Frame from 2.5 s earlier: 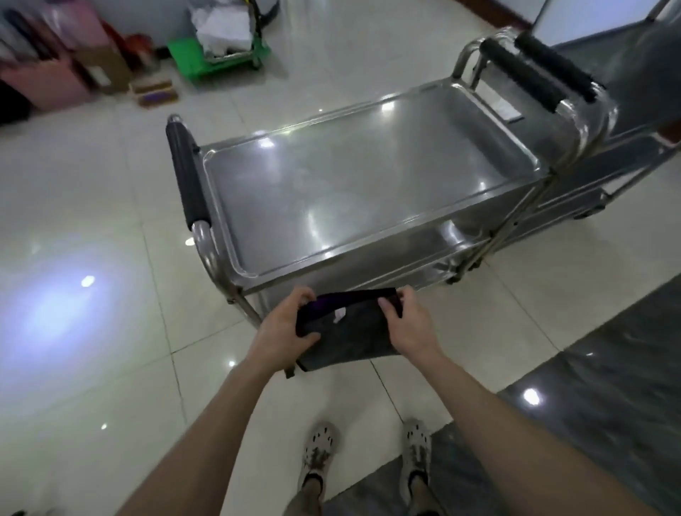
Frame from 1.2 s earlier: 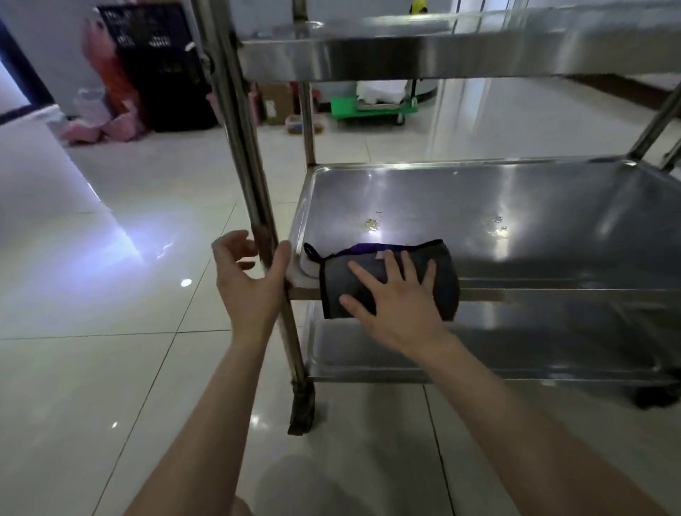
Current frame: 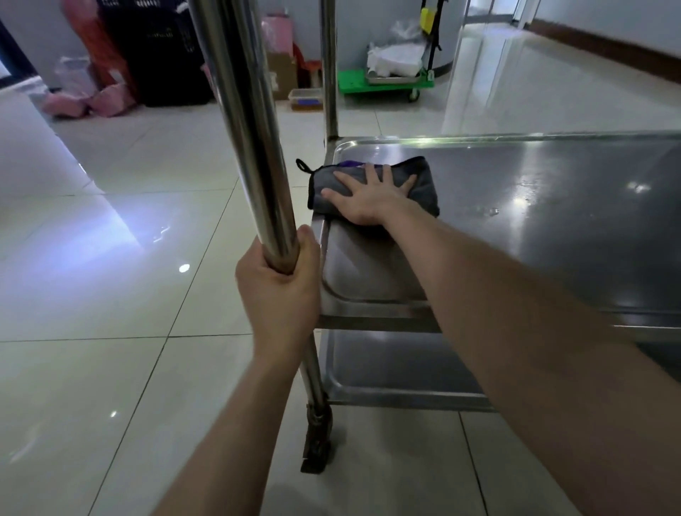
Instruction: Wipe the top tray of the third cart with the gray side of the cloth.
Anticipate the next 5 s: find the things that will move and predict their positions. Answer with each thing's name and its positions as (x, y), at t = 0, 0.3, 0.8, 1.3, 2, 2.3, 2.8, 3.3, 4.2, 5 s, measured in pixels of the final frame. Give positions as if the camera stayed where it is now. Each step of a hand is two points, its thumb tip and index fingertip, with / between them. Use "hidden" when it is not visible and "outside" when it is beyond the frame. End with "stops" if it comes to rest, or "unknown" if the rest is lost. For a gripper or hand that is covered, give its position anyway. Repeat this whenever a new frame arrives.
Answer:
gray and purple cleaning cloth: (373, 189) (403, 265) (448, 221) (407, 265) (545, 278) (516, 269) (440, 206) (577, 190) (673, 228) outside
left hand: (303, 229)/(290, 273) (306, 223)/(301, 263) (312, 230)/(291, 279) (312, 227)/(302, 272) (449, 232)/(425, 233) (448, 243)/(392, 221) (456, 245)/(396, 211) (462, 240)/(400, 210) (606, 247)/(542, 207) (606, 248)/(542, 208)
right hand: (323, 191)/(339, 171) (345, 280)/(351, 241) (392, 220)/(404, 195) (354, 279)/(357, 241) (502, 295)/(492, 248) (486, 288)/(456, 241) (406, 217)/(400, 188) (538, 190)/(540, 170) (649, 227)/(616, 198) (656, 195)/(656, 177)

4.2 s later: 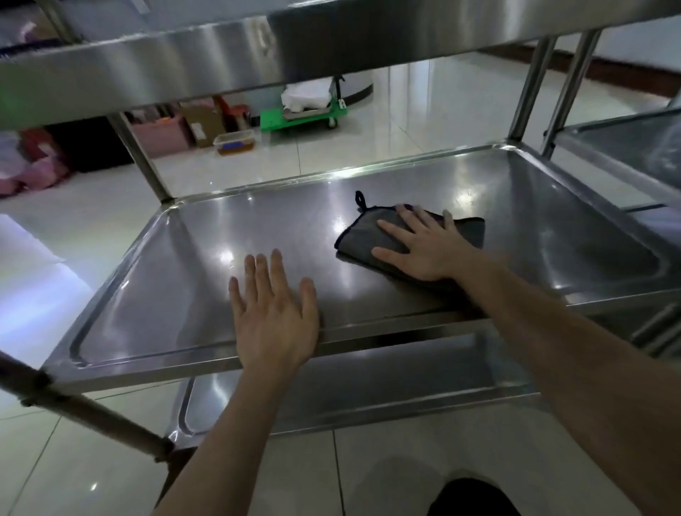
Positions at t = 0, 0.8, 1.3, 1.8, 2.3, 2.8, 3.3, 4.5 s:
gray and purple cleaning cloth: (410, 243) (455, 216) (508, 233) (526, 235) (525, 199) (405, 219) (566, 218) (360, 241)
left hand: (304, 280)/(271, 250) (308, 280)/(275, 250) (311, 276)/(277, 250) (410, 266)/(385, 240) (404, 273)/(376, 246) (410, 268)/(375, 235) (412, 272)/(379, 237) (187, 314)/(183, 303)
right hand: (372, 248)/(379, 220) (411, 213)/(425, 193) (461, 225)/(480, 207) (484, 243)/(484, 214) (489, 203)/(496, 179) (377, 230)/(374, 206) (526, 220)/(529, 196) (312, 249)/(326, 223)

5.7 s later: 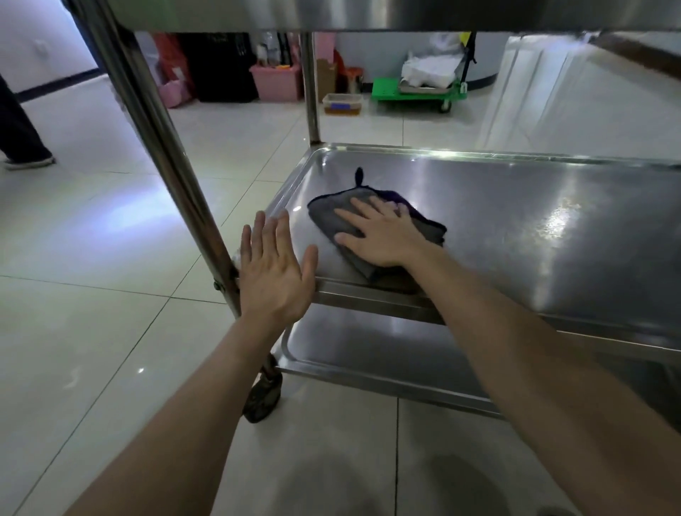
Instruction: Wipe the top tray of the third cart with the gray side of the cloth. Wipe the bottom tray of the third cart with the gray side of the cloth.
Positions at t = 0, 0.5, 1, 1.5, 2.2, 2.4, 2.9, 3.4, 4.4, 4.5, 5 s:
gray and purple cleaning cloth: (373, 229) (353, 221) (305, 266) (356, 286) (371, 392) (365, 404) (363, 347) (365, 341) (357, 331) (356, 350) (356, 371)
left hand: (310, 244)/(281, 212) (211, 246)/(220, 251) (214, 246)/(220, 253) (332, 373)/(320, 339) (350, 388)/(350, 357) (346, 382)/(336, 353) (330, 373)/(327, 353) (316, 395)/(309, 329) (311, 415)/(289, 352) (311, 414)/(291, 350) (262, 363)/(249, 362)
right hand: (338, 233)/(339, 208) (322, 231)/(320, 204) (267, 266)/(260, 240) (359, 308)/(357, 269) (379, 403)/(403, 386) (381, 407)/(392, 400) (370, 417)/(388, 419) (335, 351)/(353, 326) (323, 340)/(342, 314) (324, 359)/(342, 330) (320, 381)/(338, 349)

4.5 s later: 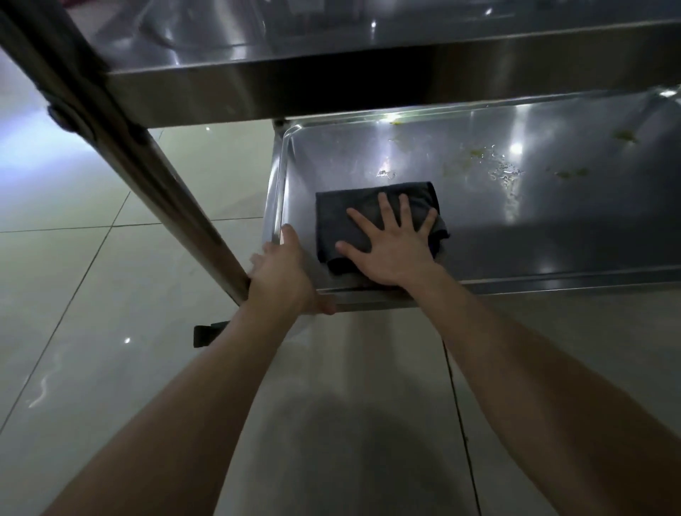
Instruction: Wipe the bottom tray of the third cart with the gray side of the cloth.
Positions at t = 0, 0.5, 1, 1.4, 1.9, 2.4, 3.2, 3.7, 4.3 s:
gray and purple cleaning cloth: (379, 227) (384, 250) (316, 201) (415, 212) (441, 213) (553, 193) (565, 202) (581, 204) (581, 187)
left hand: (335, 313)/(290, 239) (251, 240)/(230, 247) (235, 241)/(237, 261) (234, 231)/(234, 249) (371, 222)/(356, 214) (371, 227)/(346, 217) (377, 217)/(351, 205) (508, 208)/(477, 194) (511, 208)/(482, 191)
right hand: (339, 242)/(353, 208) (339, 269)/(353, 230) (274, 211)/(292, 186) (376, 223)/(389, 195) (393, 226)/(404, 194) (504, 195)/(521, 174) (519, 202)/(527, 179) (557, 209)/(552, 179) (554, 189)/(554, 163)

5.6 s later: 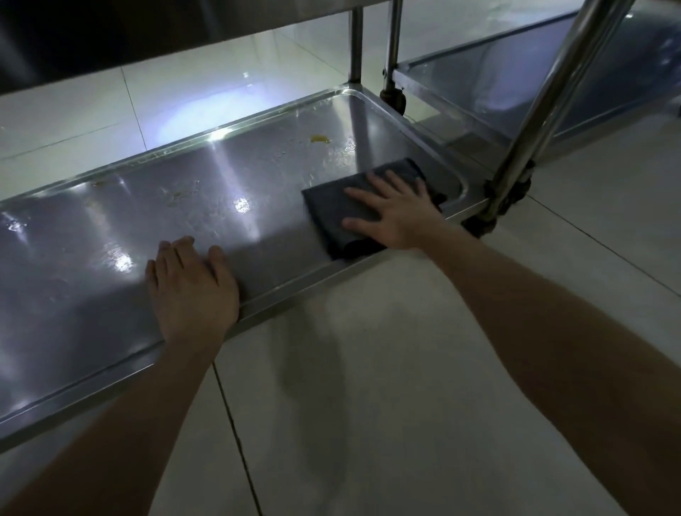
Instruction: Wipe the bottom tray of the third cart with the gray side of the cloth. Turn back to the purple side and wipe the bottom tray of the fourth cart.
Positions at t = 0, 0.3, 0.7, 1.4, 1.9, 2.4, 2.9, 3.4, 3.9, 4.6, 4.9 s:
gray and purple cleaning cloth: (370, 207) (393, 164) (280, 234) (205, 228) (160, 321) (42, 316) (61, 351) outside outside outside hidden
left hand: (208, 251)/(186, 245) (215, 250)/(193, 238) (198, 244)/(185, 232) (125, 349)/(65, 349) outside (1, 447)/outside outside outside outside outside unknown
right hand: (347, 220)/(351, 186) (355, 165)/(371, 143) (256, 257)/(253, 219) (156, 257)/(176, 216) (131, 368)/(131, 308) outside/(1, 309) (5, 407)/(31, 342) outside outside outside unknown

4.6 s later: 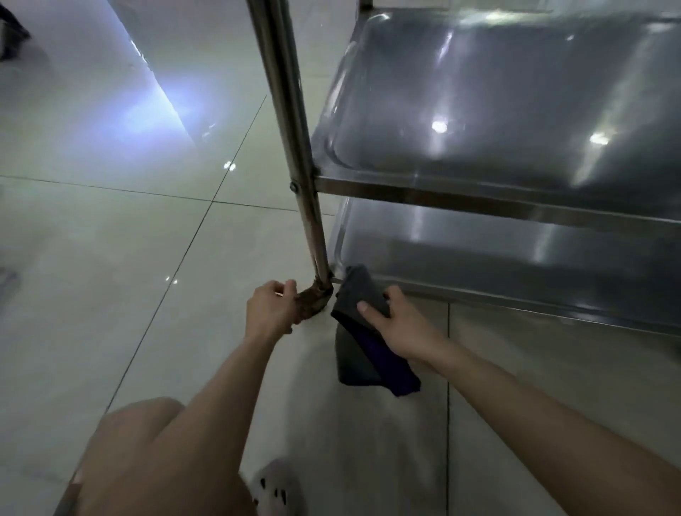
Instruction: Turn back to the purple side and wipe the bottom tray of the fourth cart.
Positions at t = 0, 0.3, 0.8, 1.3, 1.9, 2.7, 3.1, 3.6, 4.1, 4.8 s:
gray and purple cleaning cloth: (368, 335) (127, 235) hidden hidden outside outside outside outside outside outside
left hand: (288, 281)/(290, 295) (7, 79)/(49, 144) unknown
right hand: (358, 301)/(369, 302) (133, 128)/(165, 184) unknown

